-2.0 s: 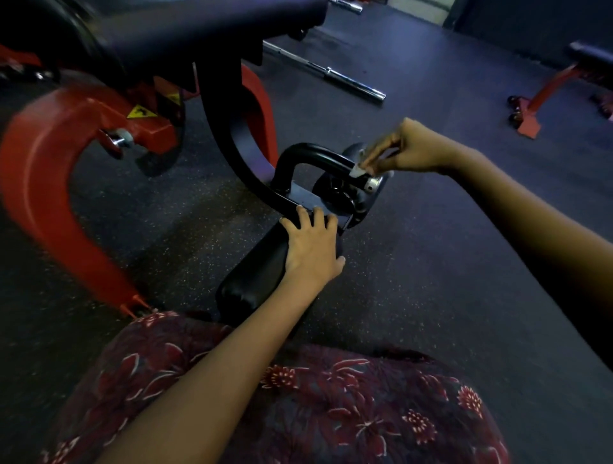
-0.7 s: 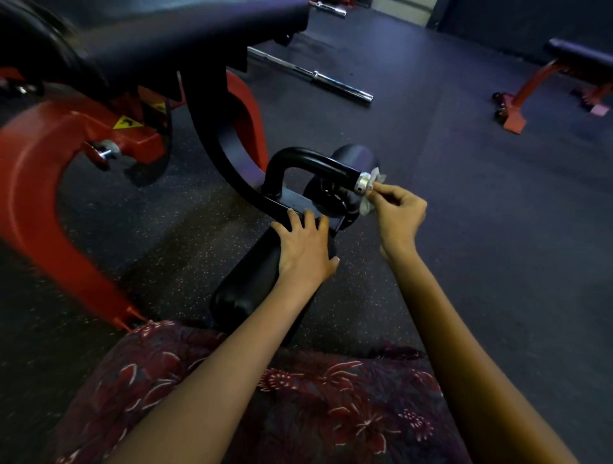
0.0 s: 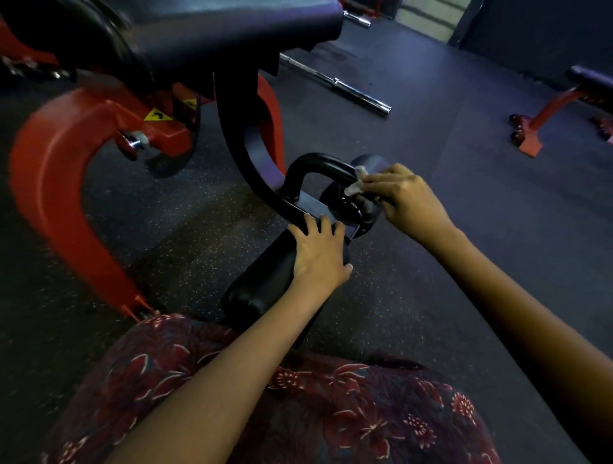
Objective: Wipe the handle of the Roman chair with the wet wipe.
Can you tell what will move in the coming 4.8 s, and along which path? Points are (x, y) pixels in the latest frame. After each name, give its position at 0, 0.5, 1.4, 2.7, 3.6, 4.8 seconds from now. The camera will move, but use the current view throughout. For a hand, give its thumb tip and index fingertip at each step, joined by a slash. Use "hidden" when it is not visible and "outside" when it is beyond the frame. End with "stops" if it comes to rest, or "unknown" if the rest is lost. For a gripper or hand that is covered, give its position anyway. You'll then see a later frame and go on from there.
white wet wipe: (356, 182) (303, 159) (317, 167) (349, 171) hidden hidden
left hand: (352, 260)/(336, 212) (351, 257)/(334, 212) (352, 256)/(331, 211) (332, 263)/(315, 215) unknown
right hand: (375, 190)/(361, 183) (327, 150)/(312, 154) (332, 168)/(329, 171) (374, 176)/(356, 176) unknown

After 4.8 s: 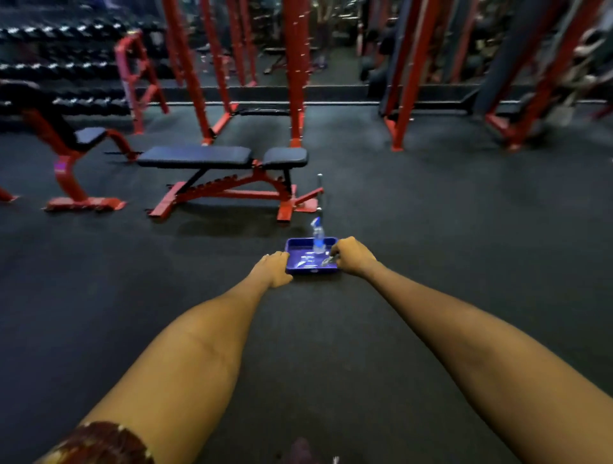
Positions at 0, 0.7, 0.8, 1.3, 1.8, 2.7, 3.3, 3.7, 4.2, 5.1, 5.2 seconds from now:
white wet wipe: (329, 259) outside outside outside outside outside outside outside outside outside outside
left hand: (291, 276)/(285, 257) (568, 299)/(562, 279) (600, 293)/(595, 274) outside outside outside outside outside outside outside outside
right hand: (342, 260)/(332, 258) outside outside outside outside outside outside outside outside outside outside

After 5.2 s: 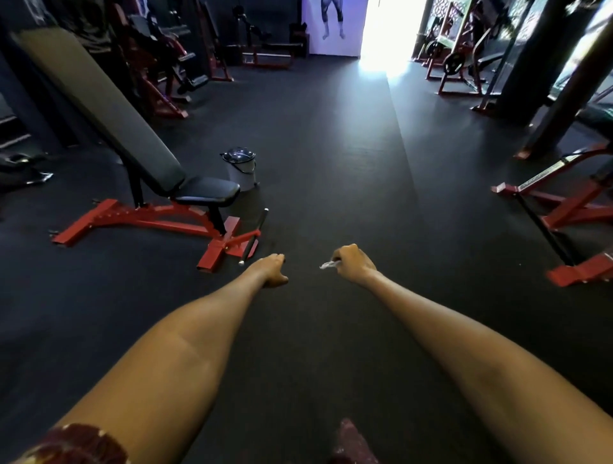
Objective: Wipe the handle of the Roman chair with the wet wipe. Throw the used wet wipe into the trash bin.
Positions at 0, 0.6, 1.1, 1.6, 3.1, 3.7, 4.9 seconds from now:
white wet wipe: (329, 264) (329, 171) (310, 136) (297, 110) (246, 108) (246, 112) (244, 121)
left hand: (286, 278)/(281, 259) (303, 187)/(298, 180) (288, 145)/(283, 142) (282, 121)/(276, 119) (235, 111)/(231, 113) (233, 115)/(229, 118) (231, 121)/(227, 124)
right hand: (341, 263)/(332, 263) (337, 169)/(331, 171) (315, 131)/(313, 134) (302, 108)/(299, 110) (248, 106)/(247, 108) (248, 111)/(249, 113) (246, 119)/(246, 123)

